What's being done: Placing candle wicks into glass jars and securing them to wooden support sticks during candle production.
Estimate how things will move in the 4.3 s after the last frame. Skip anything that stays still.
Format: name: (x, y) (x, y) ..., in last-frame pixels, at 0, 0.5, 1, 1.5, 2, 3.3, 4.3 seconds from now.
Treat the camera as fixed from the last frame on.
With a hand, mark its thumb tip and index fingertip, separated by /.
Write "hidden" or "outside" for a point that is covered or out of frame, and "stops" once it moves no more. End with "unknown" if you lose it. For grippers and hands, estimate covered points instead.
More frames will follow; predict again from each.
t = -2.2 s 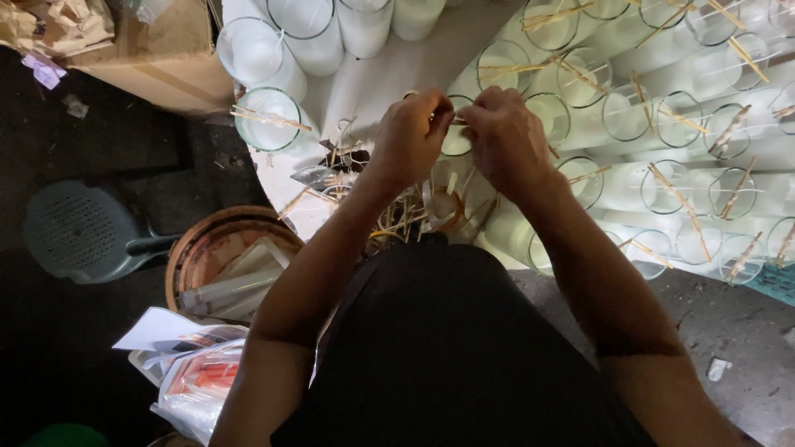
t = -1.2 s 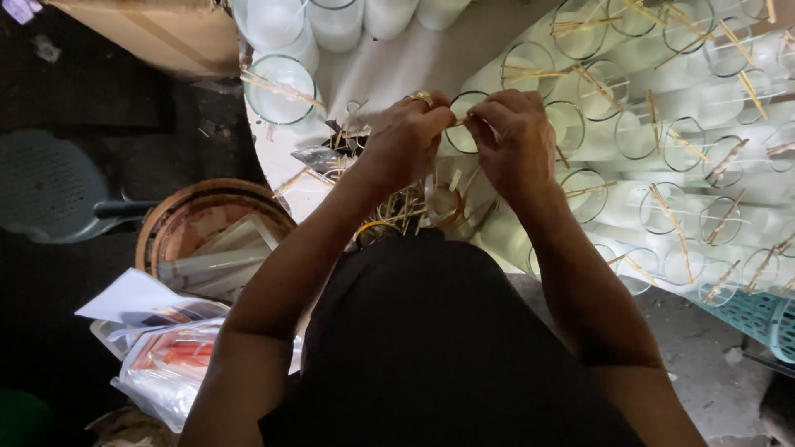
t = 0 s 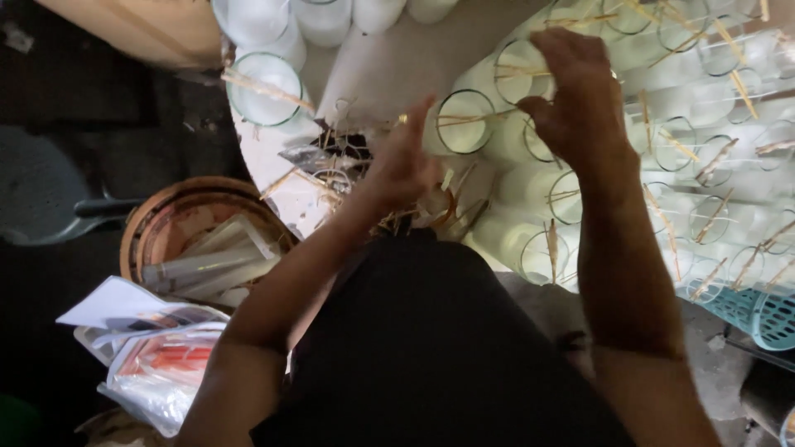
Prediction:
glass candle jar: (462, 123) (485, 116) (493, 110) stops
glass candle jar with wick stick: (266, 91) (266, 91) (266, 91) (266, 91) (264, 91) (480, 221) (511, 200)
left hand: (434, 164)/(433, 96) (468, 156)/(464, 93) (404, 174)/(385, 132) (275, 109)/(235, 86) (296, 115)/(215, 94) (487, 257)/(495, 194) (512, 231)/(526, 172)
right hand: (519, 106)/(530, 38) (520, 87)/(507, 17) (471, 97)/(468, 43) (507, 170)/(522, 135) (424, 246)/(465, 211) (479, 270)/(492, 261) (542, 256)/(546, 252)

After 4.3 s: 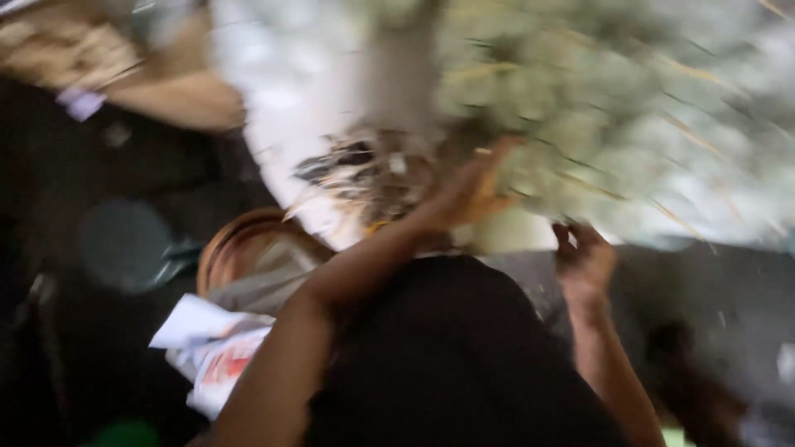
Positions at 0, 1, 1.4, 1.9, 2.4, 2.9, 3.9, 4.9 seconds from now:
glass candle jar: hidden (286, 93) (304, 99) stops
wooden wick support stick: hidden hidden hidden hidden hidden (403, 175) (380, 164) (364, 162)
left hand: (512, 203)/(511, 141) (294, 126)/(245, 73) (313, 135)/(262, 79) (312, 134)/(262, 80) (304, 202)/(296, 198) (365, 212)/(358, 201) (375, 181)/(375, 175) (368, 200)/(371, 182)
right hand: (557, 227)/(562, 223) (297, 98)/(283, 77) (261, 74)/(268, 75) (252, 56)/(264, 70) (369, 187)/(373, 176) (402, 187)/(403, 174) (370, 173)/(377, 171) (364, 156)/(362, 157)

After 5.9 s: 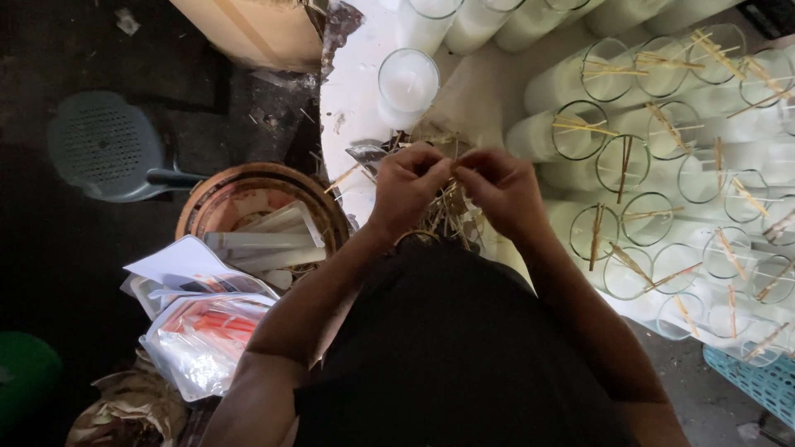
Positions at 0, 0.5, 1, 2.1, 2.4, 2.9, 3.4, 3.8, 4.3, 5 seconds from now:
glass candle jar: (407, 86) (407, 86) (407, 86) (407, 86) (407, 86) (407, 86) (422, 84) (506, 84) (512, 89) (512, 89)
wooden wick support stick: (453, 163) (466, 124) (436, 73) (397, 81) (397, 81) (392, 77) (431, 67) (431, 67) (519, 76) (516, 78)
left hand: (450, 159)/(454, 166) (455, 113)/(448, 125) (409, 66)/(416, 65) (372, 96)/(388, 87) (369, 106)/(388, 87) (363, 97)/(367, 81) (432, 122)/(402, 60) (506, 122)/(498, 44) (497, 84)/(511, 54) (482, 77)/(530, 55)
right hand: (457, 170)/(456, 168) (483, 131)/(481, 137) (458, 68)/(455, 89) (417, 68)/(419, 84) (416, 69)/(420, 84) (437, 71)/(434, 64) (429, 115)/(432, 112) (562, 76)/(573, 53) (536, 70)/(537, 76) (534, 78)/(532, 82)

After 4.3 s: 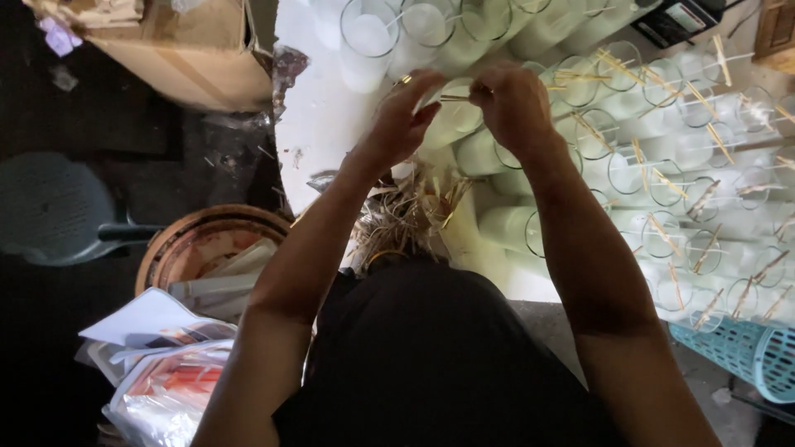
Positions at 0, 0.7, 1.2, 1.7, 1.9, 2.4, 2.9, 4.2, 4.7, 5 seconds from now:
glass candle jar: (368, 40) (368, 40) (368, 40) (368, 40) (368, 40) (351, 84) (321, 130) (326, 120) stops
wax-coated wooden wick support stick: hidden hidden hidden hidden hidden hidden (358, 183) (417, 125) (335, 111) (319, 116)
left hand: (439, 107)/(446, 80) (424, 102)/(463, 79) (432, 101)/(443, 104) (425, 98)/(440, 103) (406, 83)/(424, 74) (359, 97)/(346, 90) (327, 157)/(311, 142) (317, 110)/(334, 110) (297, 112)/(304, 111) (307, 119)/(310, 112)
right hand: (472, 91)/(473, 97) (470, 98)/(470, 102) (464, 97)/(468, 101) (474, 93)/(472, 95) (485, 102)/(484, 82) (422, 184)/(422, 186) (382, 190)/(383, 194) (424, 147)/(420, 133) (358, 104)/(348, 109) (357, 107)/(346, 123)

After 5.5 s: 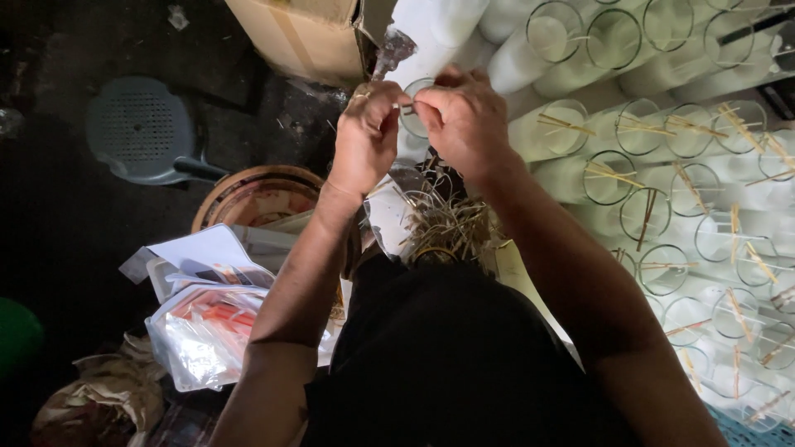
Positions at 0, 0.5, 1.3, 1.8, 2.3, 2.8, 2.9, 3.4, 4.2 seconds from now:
glass candle jar: (420, 109) (420, 109) (420, 109) (420, 109) (420, 109) (420, 109) (420, 109) (420, 109) (495, 91)
wax-coated wooden wick support stick: (409, 106) (413, 112) (408, 109) (408, 108) (409, 107) (421, 105) (422, 105) (512, 85) (512, 85)
left hand: (391, 111)/(408, 100) (379, 121)/(411, 94) (384, 107)/(397, 108) (375, 120)/(403, 111) (377, 116)/(402, 112) (384, 113)/(404, 114) (384, 113)/(404, 114) (402, 144)/(387, 79) (482, 135)/(470, 62)
right hand: (429, 103)/(425, 118) (423, 109)/(424, 105) (429, 113)/(422, 116) (430, 113)/(422, 117) (426, 109)/(417, 111) (437, 98)/(429, 105) (437, 95)/(430, 101) (480, 115)/(479, 112) (500, 193)/(501, 186)

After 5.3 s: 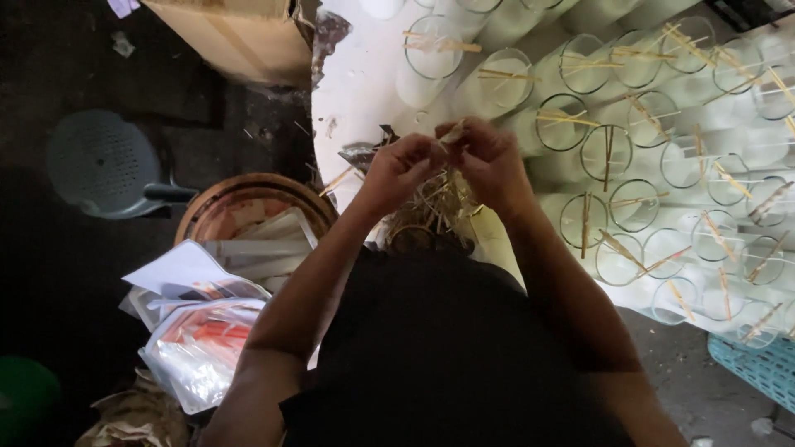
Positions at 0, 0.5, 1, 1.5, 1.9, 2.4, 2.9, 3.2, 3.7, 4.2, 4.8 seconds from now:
glass candle jar: hidden hidden outside (360, 55) (360, 62) stops
wooden wick support stick: (450, 134) (470, 119) (444, 146) (431, 143) (430, 138) (429, 137) (429, 141) (433, 161) (428, 162) (435, 153) (439, 157)
left hand: (433, 160)/(441, 154) (365, 91)/(364, 53) outside (359, 89)/(345, 63) (433, 153)/(433, 141) (443, 148)/(443, 146) (427, 150)/(430, 144) (429, 162)/(423, 164) (430, 167)/(422, 173) (434, 157)/(437, 150) (433, 157)/(434, 159)
right hand: (446, 144)/(445, 136) (460, 133)/(461, 130) (447, 160)/(448, 155) (443, 162)/(438, 140) (441, 165)/(443, 139) (439, 159)/(436, 138) (436, 158)/(434, 139) (433, 168)/(428, 149) (429, 177)/(425, 162) (442, 158)/(441, 153) (440, 157)/(440, 156)

